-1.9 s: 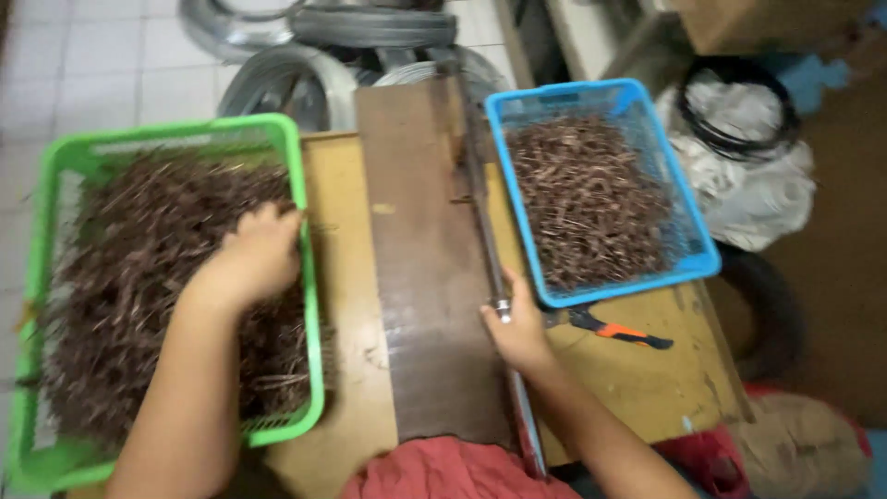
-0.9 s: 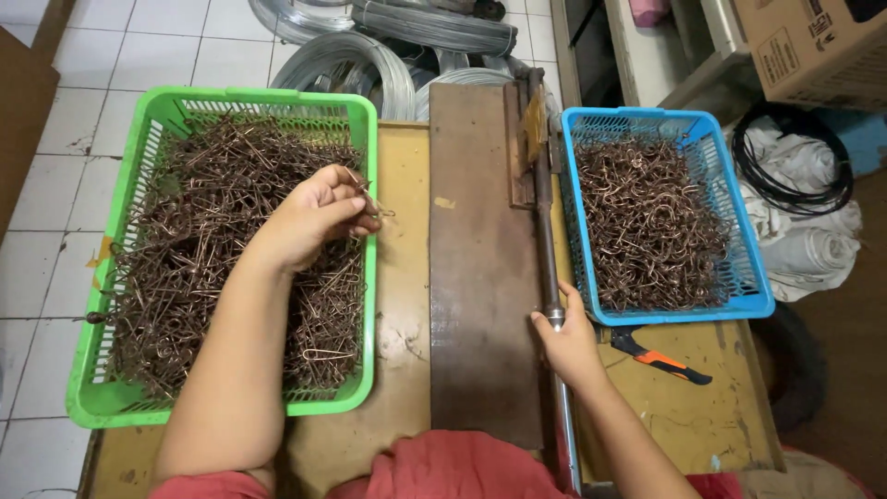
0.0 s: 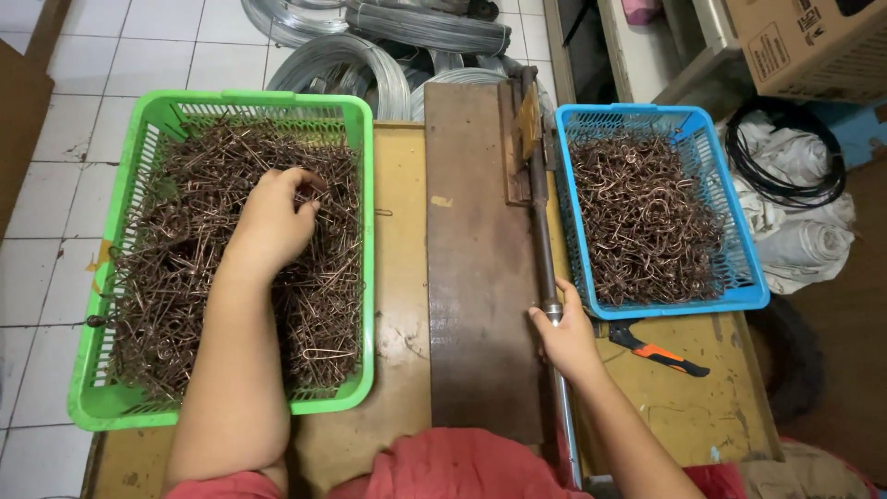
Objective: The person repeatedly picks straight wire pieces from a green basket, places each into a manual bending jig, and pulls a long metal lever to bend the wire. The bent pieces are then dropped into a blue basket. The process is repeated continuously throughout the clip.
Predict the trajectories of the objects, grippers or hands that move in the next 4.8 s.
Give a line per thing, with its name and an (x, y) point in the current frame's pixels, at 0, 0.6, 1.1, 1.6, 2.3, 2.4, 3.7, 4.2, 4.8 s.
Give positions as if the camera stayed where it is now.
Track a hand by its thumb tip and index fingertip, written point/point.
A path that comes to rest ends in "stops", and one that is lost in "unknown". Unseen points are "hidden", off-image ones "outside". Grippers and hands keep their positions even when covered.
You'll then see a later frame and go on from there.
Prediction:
long metal bending lever: (552, 304) (550, 303) (549, 304) (551, 303) (552, 304) (552, 305) (600, 250) (596, 259) (592, 278)
copper wire piece: hidden hidden hidden hidden hidden hidden (498, 152) (510, 142) (524, 143)
left hand: (313, 203)/(321, 186) (330, 218)/(331, 178) (345, 206)/(351, 198) (323, 226)/(339, 206) (307, 240)/(302, 226) (313, 241)/(313, 233) (499, 154)/(493, 145) (507, 142)/(508, 133) (511, 144)/(507, 147)
right hand: (534, 311)/(551, 282) (533, 311)/(549, 284) (532, 311)/(548, 287) (533, 311)/(547, 287) (535, 310)/(546, 287) (535, 310)/(548, 289) (579, 273)/(610, 217) (579, 280)/(600, 221) (574, 298)/(595, 249)

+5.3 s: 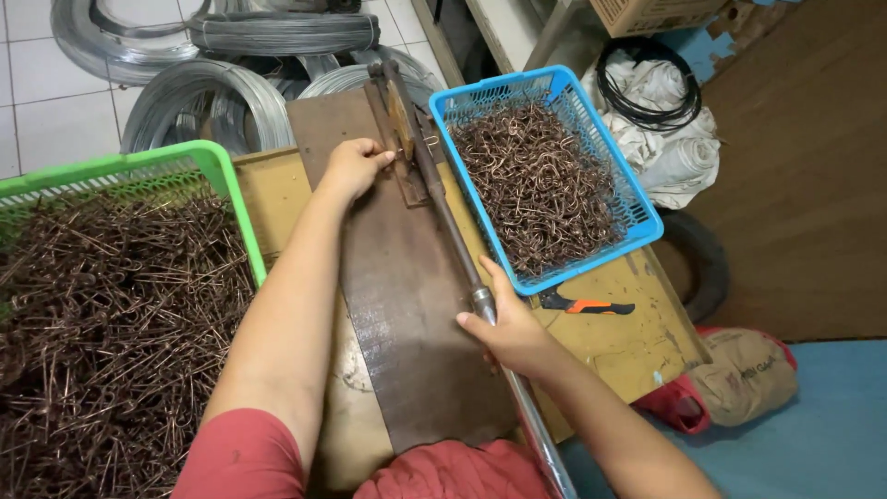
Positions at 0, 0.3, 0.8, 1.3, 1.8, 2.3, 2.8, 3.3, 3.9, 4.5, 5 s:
long metal bending lever: (481, 294) (478, 295) (472, 298) (468, 303) (470, 301) (471, 296) (473, 299) (503, 267) (513, 249) (508, 281) (499, 292)
copper wire piece: (410, 147) (402, 147) (405, 153) (405, 153) (405, 153) (405, 153) (397, 151) (399, 159) (401, 158) (417, 205) (466, 202)
left hand: (391, 155)/(388, 159) (391, 160)/(372, 146) (504, 262)/(524, 232) (507, 260)/(519, 232) (508, 259)/(518, 225) (465, 212)/(448, 198) (392, 157)/(377, 116) (396, 161)/(391, 122) (391, 158)/(399, 155) (404, 210)/(409, 209) (452, 212)/(457, 206)
right hand: (464, 318)/(481, 254) (457, 317)/(477, 259) (448, 319)/(475, 261) (462, 316)/(478, 257) (465, 315)/(484, 254) (468, 316)/(482, 252) (458, 313)/(479, 266) (498, 268)/(510, 227) (512, 239)/(505, 222) (495, 286)/(495, 261) (484, 299)/(490, 277)

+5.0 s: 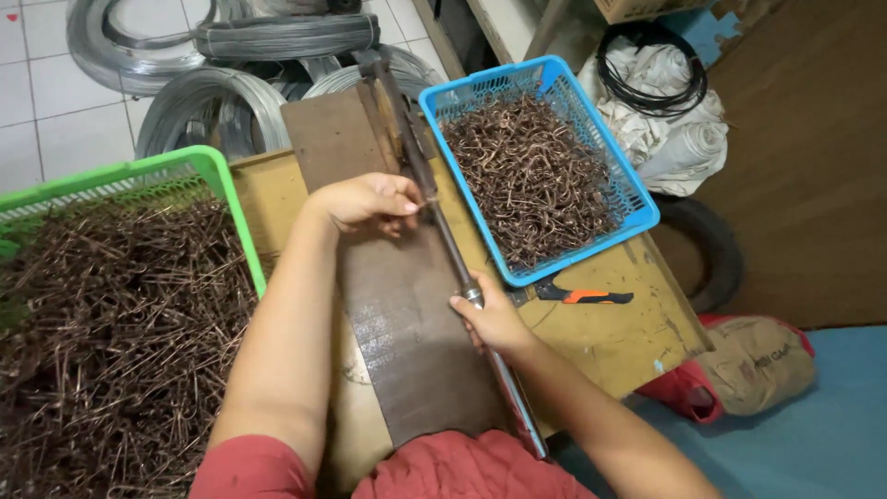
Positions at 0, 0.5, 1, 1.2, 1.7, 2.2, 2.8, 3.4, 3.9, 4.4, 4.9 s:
long metal bending lever: (470, 290) (460, 294) (455, 294) stops
copper wire piece: hidden hidden hidden hidden hidden hidden hidden (149, 255) (134, 274) (142, 268) (288, 248)
left hand: (416, 212)/(424, 206) (514, 224)/(504, 195) (224, 335)/(204, 284) (229, 320)/(216, 303) (213, 295)/(180, 280) (199, 331)/(209, 332) (229, 332)/(216, 323) (161, 271)/(155, 277) (146, 276)/(158, 275) (159, 270)/(155, 259) (276, 235)/(290, 226)
right hand: (454, 298)/(462, 275) (446, 304)/(454, 282) (440, 306)/(448, 286) (439, 304)/(448, 282) (438, 304)/(443, 283) (437, 302)/(442, 287) (439, 301)/(444, 285) (437, 302)/(439, 284) (436, 302)/(436, 284) (436, 303)/(436, 287) (442, 315)/(463, 264)

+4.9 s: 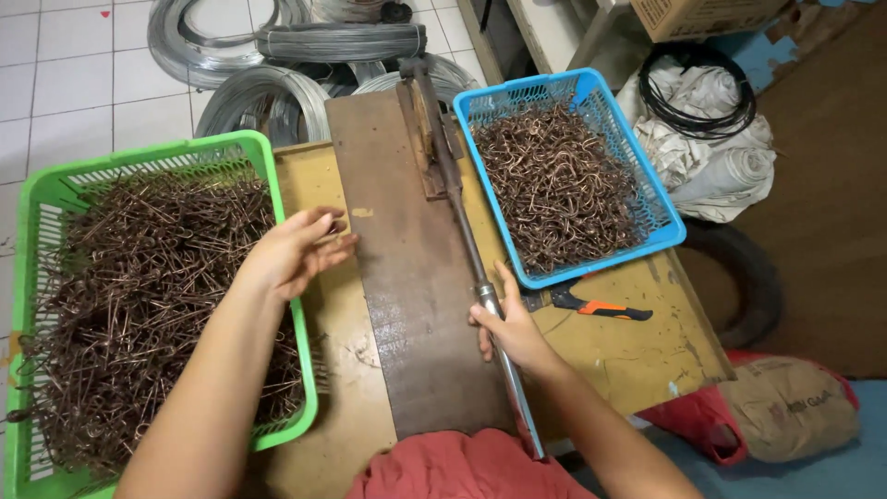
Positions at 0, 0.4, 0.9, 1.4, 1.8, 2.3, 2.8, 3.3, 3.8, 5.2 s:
long metal bending lever: (485, 288) (504, 239) (510, 234) (510, 245) (505, 271) (499, 275) (493, 280) (491, 281) (487, 286) (488, 289)
copper wire piece: (337, 227) (404, 158) (414, 146) (433, 149) (440, 146) (437, 147) (436, 139) (436, 139) (436, 139) (418, 142)
left hand: (328, 214)/(339, 208) (384, 148)/(381, 146) (388, 145)/(385, 147) (421, 149)/(417, 153) (432, 147)/(426, 146) (430, 141)/(410, 144) (529, 234)/(537, 211) (530, 240)/(541, 205) (529, 242)/(539, 206) (415, 135)/(406, 132)
right hand: (473, 309)/(499, 262) (489, 262)/(500, 210) (496, 262)/(504, 208) (496, 272)/(505, 218) (489, 285)/(502, 236) (483, 287)/(497, 239) (474, 301)/(526, 236) (483, 298)/(513, 226) (476, 296)/(497, 240) (466, 301)/(494, 268)

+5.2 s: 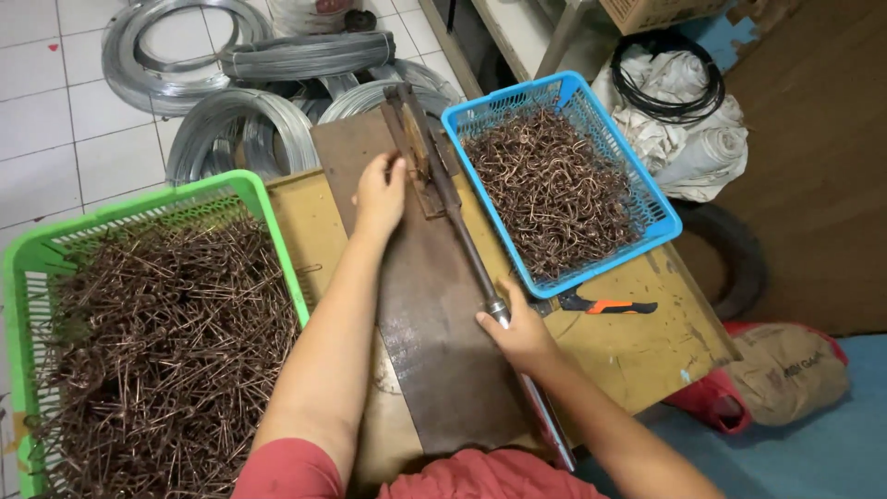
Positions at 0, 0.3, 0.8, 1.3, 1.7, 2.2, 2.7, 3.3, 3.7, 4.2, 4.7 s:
long metal bending lever: (495, 304) (494, 302) (512, 238) (512, 292) (496, 307) (485, 303) (486, 303) (489, 302) (489, 304) (491, 302) (508, 269)
copper wire piece: (409, 165) (411, 167) (416, 177) (419, 185) (424, 186) (488, 139) hidden hidden hidden hidden hidden
copper wire piece: hidden hidden hidden hidden hidden hidden hidden hidden (234, 312) (355, 201) (387, 180)
left hand: (403, 157)/(392, 152) (410, 173)/(407, 172) (412, 179)/(415, 177) (420, 163)/(419, 165) (419, 178)/(413, 168) (494, 152)/(485, 135) (372, 269)/(358, 240) (270, 327)/(268, 319) (241, 322)/(241, 312) (372, 205)/(368, 196) (366, 155)/(358, 163)
right hand: (475, 319)/(497, 281) (483, 319)/(485, 328) (520, 247)/(505, 259) (506, 303)/(500, 305) (482, 321)/(497, 312) (479, 328)/(488, 282) (479, 329)/(485, 278) (478, 329)/(486, 277) (479, 330)/(486, 278) (478, 325)/(486, 276) (502, 284)/(500, 232)

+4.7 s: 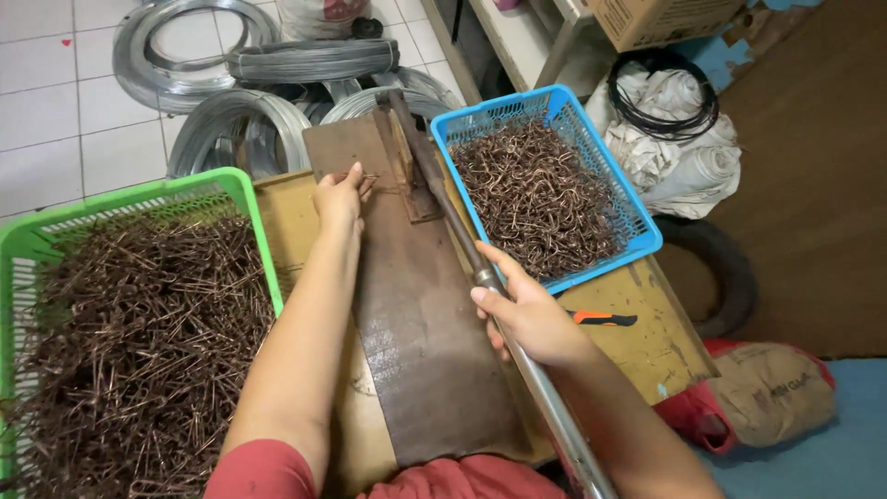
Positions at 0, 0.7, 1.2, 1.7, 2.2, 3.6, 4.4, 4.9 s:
long metal bending lever: (485, 279) (477, 284) (480, 290) (474, 295) (481, 300) (478, 302) stops
copper wire piece: (378, 186) (397, 173) (404, 171) (414, 165) (409, 173) (409, 173) (398, 173) (396, 172)
left hand: (357, 161)/(350, 169) (384, 158)/(378, 173) (397, 161)/(390, 179) (400, 158)/(396, 170) (486, 187)/(477, 166) (521, 249)/(516, 210) (398, 178)/(396, 164) (396, 173)/(390, 160)
right hand: (478, 293)/(480, 242) (466, 302)/(472, 250) (465, 304)/(476, 257) (459, 303)/(469, 262) (453, 320)/(480, 267) (473, 312)/(481, 297) (459, 316)/(474, 288) (457, 316)/(481, 266)

